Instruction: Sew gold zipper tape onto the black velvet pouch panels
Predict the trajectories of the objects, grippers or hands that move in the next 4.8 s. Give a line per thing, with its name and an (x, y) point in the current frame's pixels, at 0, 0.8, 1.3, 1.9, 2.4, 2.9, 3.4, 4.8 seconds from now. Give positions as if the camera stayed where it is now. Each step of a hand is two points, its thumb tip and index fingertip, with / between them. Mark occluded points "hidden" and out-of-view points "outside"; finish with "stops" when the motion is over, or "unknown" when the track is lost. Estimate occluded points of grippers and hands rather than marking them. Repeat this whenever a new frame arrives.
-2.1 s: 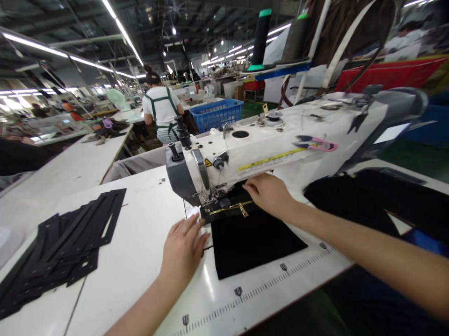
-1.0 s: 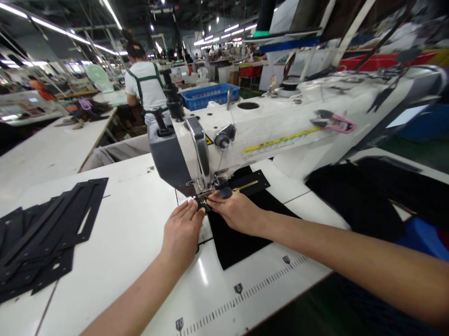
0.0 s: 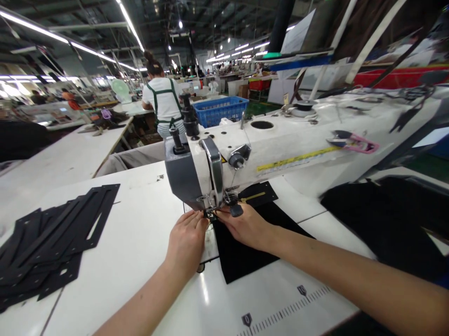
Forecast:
black velvet pouch panel with gold zipper and trim: (254, 235) (269, 260) (279, 327) outside outside outside outside outside
left hand: (208, 223)/(212, 223) (202, 260)/(203, 241) (227, 332)/(213, 283) outside outside outside outside outside
right hand: (223, 218)/(213, 221) (236, 264)/(248, 218) (308, 289)/(313, 280) outside outside outside outside outside

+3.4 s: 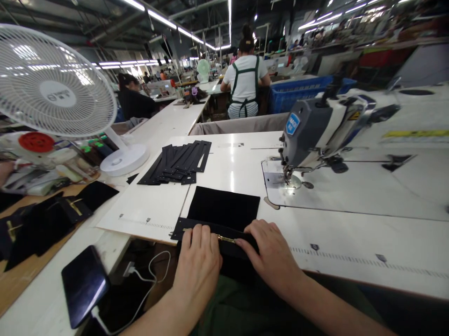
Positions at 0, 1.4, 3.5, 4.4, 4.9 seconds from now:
black velvet pouch panel with gold zipper and trim: (221, 228) (206, 240) hidden hidden hidden
black velvet pouch panel with gold zipper: hidden hidden outside (432, 265) (311, 247)
left hand: (210, 245)/(213, 243) (182, 240)/(177, 211) unknown
right hand: (239, 237)/(245, 241) (236, 233)/(227, 220) outside outside (368, 285)/(384, 238)

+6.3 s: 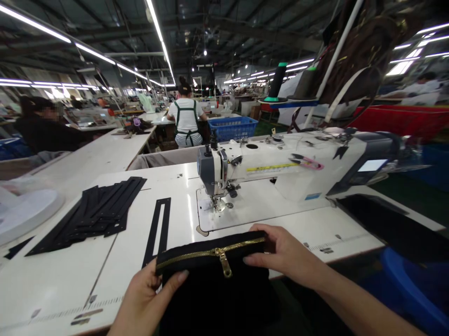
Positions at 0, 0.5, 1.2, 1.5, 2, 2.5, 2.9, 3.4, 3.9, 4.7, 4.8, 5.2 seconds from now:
black velvet pouch panel with gold zipper: (216, 285) (218, 287) (223, 291) (239, 272) (226, 251) (241, 248) (246, 252) (245, 242) (245, 247) (242, 245) (241, 246) (248, 244)
black slotted zipper trim strip: (159, 231) (159, 231) (159, 231) (159, 231) (159, 231) (159, 231) (159, 231) (159, 231) (159, 231) (163, 245) (165, 244) (219, 239)
left hand: (187, 268)/(187, 257) (189, 259)/(192, 254) (192, 252)/(190, 261) (207, 224)/(211, 228) (201, 255)/(202, 240) (227, 291)/(212, 236) (229, 291)/(217, 227) (228, 278)/(216, 221) (206, 286)/(212, 270) (163, 268)/(177, 244) (161, 251)/(177, 236) (208, 244)/(217, 235)
right hand: (245, 263)/(251, 250) (241, 248)/(236, 243) (253, 249)/(252, 255) (270, 232)/(273, 238) (238, 256)/(231, 256) (253, 220)/(254, 225) (245, 209)/(248, 204) (224, 249)/(216, 225) (226, 246)/(217, 229) (223, 238)/(213, 223) (224, 238)/(215, 223) (229, 239)/(216, 224)

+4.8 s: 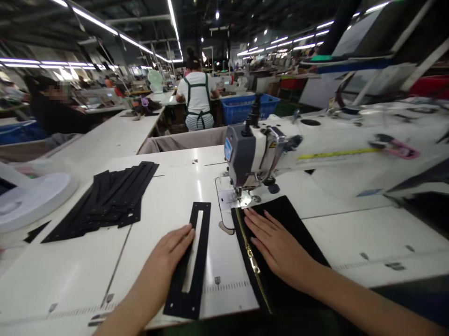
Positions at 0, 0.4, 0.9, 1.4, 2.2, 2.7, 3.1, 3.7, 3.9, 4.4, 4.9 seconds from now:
black velvet pouch panel with gold zipper: (279, 252) (289, 250) (292, 247) (291, 247) (284, 240) (287, 246) (291, 250) (288, 248) (286, 243) (287, 245) (292, 239)
black slotted zipper trim strip: (192, 257) (257, 267) (254, 263) (252, 264) (236, 240) (241, 249) (248, 255) (251, 260) (243, 252) (245, 251) (255, 246)
left hand: (180, 250)/(198, 234) (241, 251)/(250, 238) (239, 239)/(248, 228) (240, 239)/(246, 229) (230, 239)/(248, 221) (233, 235)/(250, 222) (233, 235)/(246, 226) (240, 237)/(247, 225) (237, 238)/(248, 222) (235, 236)/(248, 224) (243, 226)/(250, 216)
right hand: (255, 239)/(242, 220) (261, 242)/(244, 222) (264, 239)/(247, 219) (255, 235)/(245, 214) (254, 233)/(248, 211) (259, 234)/(252, 209) (257, 239)/(244, 216) (255, 237)/(244, 214) (257, 237)/(246, 215) (259, 238)/(251, 211) (263, 230)/(246, 210)

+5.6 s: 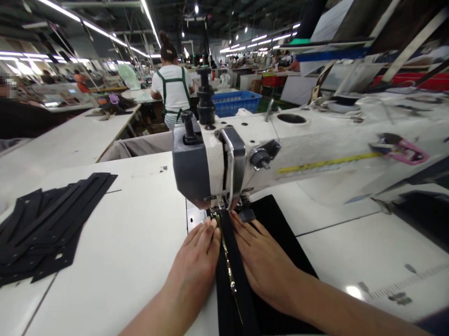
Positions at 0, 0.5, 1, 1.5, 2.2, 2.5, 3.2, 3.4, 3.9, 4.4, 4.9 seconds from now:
black velvet pouch panel with gold zipper: (268, 257) (269, 262) (263, 248) (273, 258) (269, 236) (262, 228) (255, 230) (252, 228) (257, 223) (262, 231) (266, 229)
black slotted zipper trim strip: (232, 271) (233, 278) (228, 262) (226, 258) (226, 243) (222, 233) (222, 240) (225, 239) stops
left hand: (214, 248)/(225, 231) (217, 245)/(226, 231) (212, 235)/(220, 229) (211, 265)/(222, 254) (214, 244)/(222, 237) (214, 231)/(220, 228) (206, 257)/(220, 234) (207, 261)/(225, 238) (211, 258)/(226, 239) (211, 266)/(226, 250) (223, 271)/(232, 262)
right hand: (242, 250)/(219, 225) (237, 250)/(220, 226) (241, 248)/(221, 230) outside/(228, 321) (240, 295)/(227, 291) (230, 270)/(221, 271) (227, 221)/(222, 224) (225, 221)/(224, 221) (228, 211)/(228, 212) (236, 276)/(221, 266) (245, 290)/(223, 283)

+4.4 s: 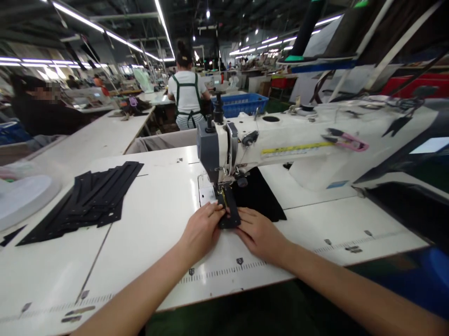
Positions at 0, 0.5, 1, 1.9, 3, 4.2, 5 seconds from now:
black velvet pouch panel with gold zipper: (254, 198) (256, 195) (253, 190) (248, 185) (247, 183) (265, 200) (248, 198)
black slotted zipper trim strip: (226, 203) (227, 201) (226, 195) (223, 190) (221, 190) (243, 184) (244, 181)
left hand: (217, 221)/(228, 211) (225, 221)/(231, 218) (223, 209)/(229, 208) (218, 203)/(224, 204) (218, 198)/(220, 200) (245, 227)/(253, 214) (212, 201)/(215, 213)
right hand: (234, 225)/(224, 220) (239, 230)/(225, 227) (235, 216)/(225, 217) (235, 207)/(227, 204) (230, 197)/(222, 193) (258, 228)/(253, 230) (254, 179)/(254, 182)

